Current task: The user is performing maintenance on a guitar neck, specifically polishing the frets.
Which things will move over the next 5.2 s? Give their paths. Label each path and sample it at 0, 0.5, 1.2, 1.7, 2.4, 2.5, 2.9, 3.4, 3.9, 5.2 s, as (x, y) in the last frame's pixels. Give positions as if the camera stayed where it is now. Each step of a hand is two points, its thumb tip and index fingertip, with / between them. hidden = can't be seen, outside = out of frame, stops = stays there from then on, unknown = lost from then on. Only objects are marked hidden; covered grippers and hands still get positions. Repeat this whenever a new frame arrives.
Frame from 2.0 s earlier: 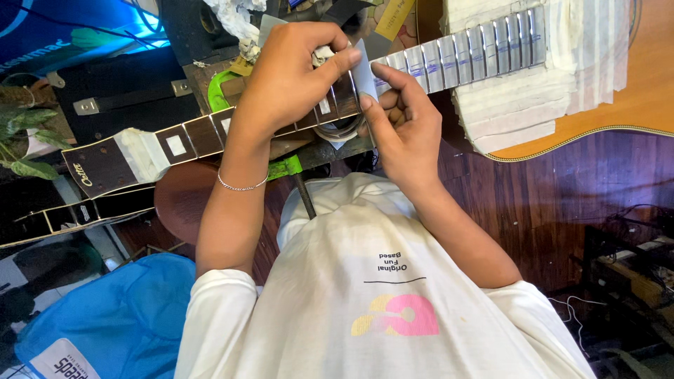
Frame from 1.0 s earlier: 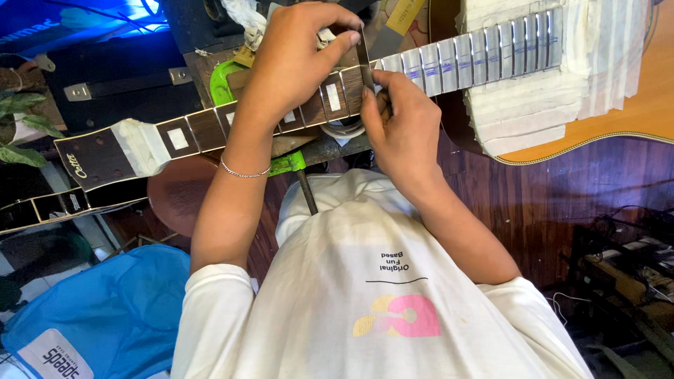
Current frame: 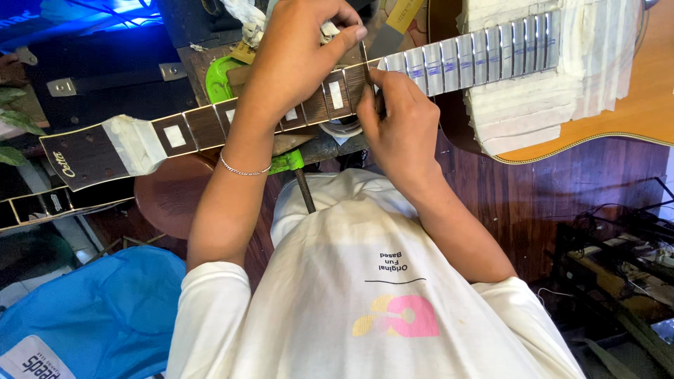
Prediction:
metal utility blade: (365, 65) (362, 63) (357, 59) (414, 63) (395, 139) (390, 140) (390, 131) (393, 127) stops
crumpled wad of masking tape: (329, 32) (321, 30) (313, 31) (305, 25) (373, 157) (371, 155) (373, 147) (376, 142) stops
left hand: (361, 30)/(360, 34) (355, 29)/(355, 28) (345, 28)/(347, 22) (352, 14)/(340, 40) (400, 144)/(391, 157) (395, 142)/(388, 156) (390, 129)/(384, 151) (393, 123)/(385, 146) stops
right hand: (371, 90)/(374, 76) (370, 87)/(371, 76) (365, 88)/(364, 78) (416, 99)/(424, 83) (400, 156)/(401, 151) (397, 158)/(399, 151) (396, 143)/(392, 131) (397, 139)/(393, 129) stops

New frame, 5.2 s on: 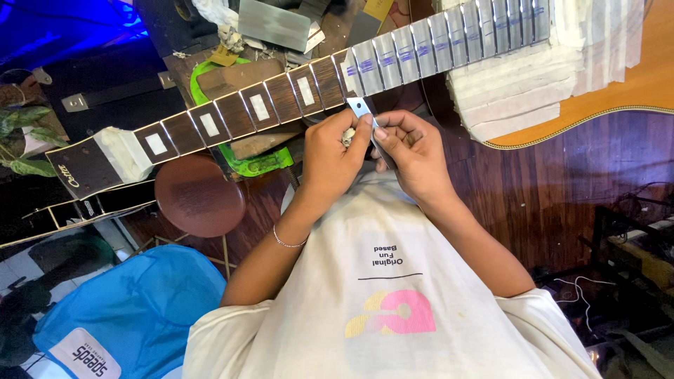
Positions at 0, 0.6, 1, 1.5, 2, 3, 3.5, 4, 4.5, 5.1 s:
metal utility blade: (369, 123) (368, 124) (368, 123) (368, 124) (369, 123) (369, 123) (369, 122) (395, 125) (420, 127) (427, 136)
crumpled wad of masking tape: (349, 137) (345, 135) (347, 133) (346, 136) (347, 133) (347, 136) (346, 135) (338, 126) hidden hidden
torn strip of ink-marked tape: (352, 72) (352, 72) (352, 72) (352, 72) (352, 72) (352, 72) (352, 72) (352, 72) (352, 72) (353, 57)
left hand: (364, 115)/(361, 142) (364, 113)/(361, 142) (367, 112)/(363, 139) (364, 116)/(361, 142) (366, 113)/(361, 140) (364, 115)/(359, 142) (365, 112)/(362, 139) (352, 101)/(354, 94) (363, 93)/(359, 101) (366, 78)/(350, 90)
right hand: (376, 131)/(374, 122) (373, 131)/(372, 121) (376, 128)/(374, 120) (376, 131)/(374, 123) (376, 130)/(375, 122) (376, 131)/(375, 123) (376, 131)/(373, 123) (400, 128)/(399, 120) (422, 128)/(421, 119) (427, 138)/(425, 129)

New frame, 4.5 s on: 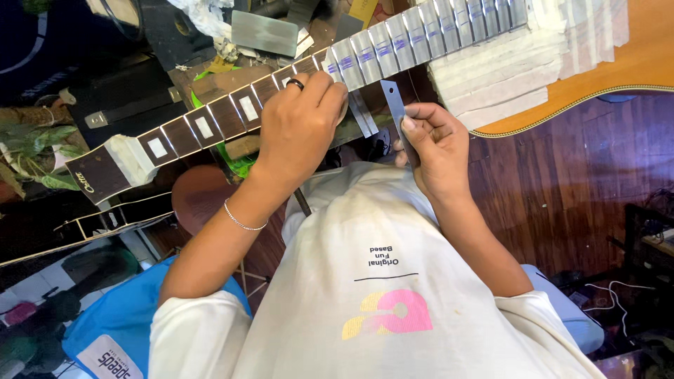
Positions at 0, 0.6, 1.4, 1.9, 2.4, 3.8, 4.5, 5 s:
metal utility blade: (399, 118) (404, 125) (372, 114) (372, 104) stops
crumpled wad of masking tape: hidden hidden hidden (232, 6) (321, 169) (332, 109) (333, 108) (302, 103)
torn strip of ink-marked tape: (332, 65) (333, 56) (326, 43) outside hidden hidden hidden hidden
left hand: (340, 88)/(337, 96) (342, 73)/(327, 86) (310, 27)/(308, 30) outside (334, 174)/(350, 172) (354, 84)/(362, 96) (359, 85)/(359, 79) (331, 78)/(342, 82)
right hand: (405, 121)/(404, 113) (410, 130)/(409, 121) (384, 125)/(381, 115) (380, 114)/(388, 113) (379, 60)/(360, 47) outside/(292, 8) (318, 23)/(318, 20) (328, 14)/(313, 17)

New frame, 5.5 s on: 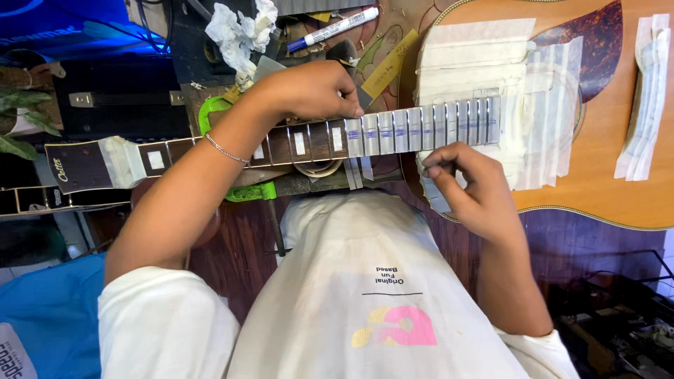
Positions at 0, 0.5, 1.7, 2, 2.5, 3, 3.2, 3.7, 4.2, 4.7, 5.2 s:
crumpled wad of masking tape: hidden hidden hidden hidden (321, 194) (339, 171) (333, 190) (323, 202) (325, 189) (326, 176) (331, 179)
left hand: (361, 114)/(350, 117) (356, 103)/(346, 111) (352, 140)/(347, 142) (374, 203)/(367, 205) (345, 180)/(341, 196) (339, 174)/(345, 167) (338, 167)/(344, 174) (336, 169)/(326, 191) (337, 170)/(338, 176) (351, 163)/(353, 158) (352, 161)/(355, 166)
right hand: (435, 167)/(429, 166) (436, 175)/(430, 168) (443, 166)/(439, 160) (440, 165)/(436, 158) (370, 184)/(376, 173) (372, 180)/(376, 172) (373, 179)/(377, 174) (369, 182)/(377, 173) (370, 182)/(379, 171) (420, 190)/(426, 195) (438, 184)/(434, 187)

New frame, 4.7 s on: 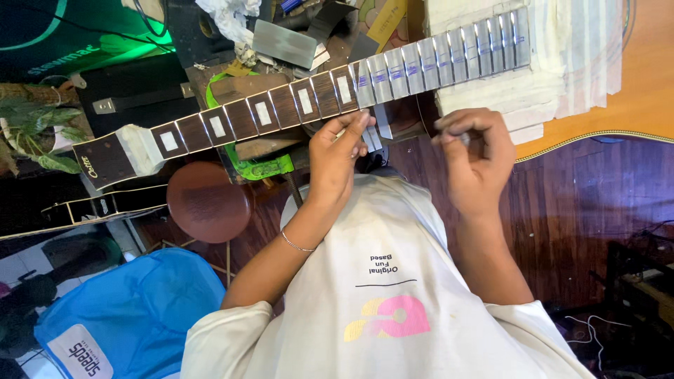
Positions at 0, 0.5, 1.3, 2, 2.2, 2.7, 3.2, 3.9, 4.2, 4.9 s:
crumpled wad of masking tape: (340, 134) (345, 136) (352, 137) (362, 149) hidden hidden hidden hidden hidden hidden
grey strip of ink-marked tape: (362, 83) (362, 83) (362, 83) (362, 83) (362, 83) (383, 80) (382, 85) (383, 83) (370, 76) (355, 43)
left hand: (364, 115)/(366, 112) (365, 113)/(369, 119) (373, 110)/(375, 115) (394, 124)/(391, 118) (372, 109)/(373, 100) (359, 90)/(365, 99) (372, 82)/(369, 95) (371, 75)/(368, 84) (370, 64)/(368, 71) (348, 22)/(347, 26)
right hand: (443, 128)/(450, 133) (463, 120)/(459, 123) (464, 124)/(460, 127) (465, 121)/(463, 128) (466, 121)/(464, 127) (477, 126)/(473, 123) stops

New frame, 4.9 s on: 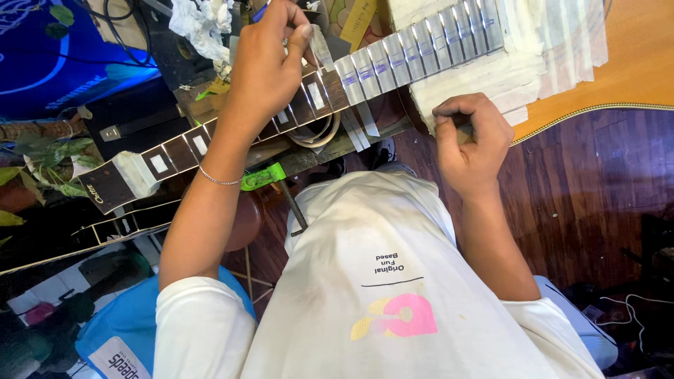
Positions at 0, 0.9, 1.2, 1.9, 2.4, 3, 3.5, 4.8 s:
crumpled wad of masking tape: hidden (242, 0) (306, 121) (314, 140) (320, 151) hidden hidden hidden
grey strip of ink-marked tape: (319, 48) (279, 4) (335, 85) (357, 157) (355, 137) (348, 115) stops
left hand: (305, 29)/(304, 34) outside (320, 88)/(331, 85) (346, 159)/(357, 158) (347, 133)/(347, 129) (339, 104)/(331, 75) (338, 102)/(323, 73) (335, 87)/(336, 59)
right hand: (448, 116)/(442, 112) (449, 117)/(444, 114) (419, 137)/(413, 130) (362, 149)/(362, 142) (358, 142)/(357, 127) (352, 115)/(353, 118) stops

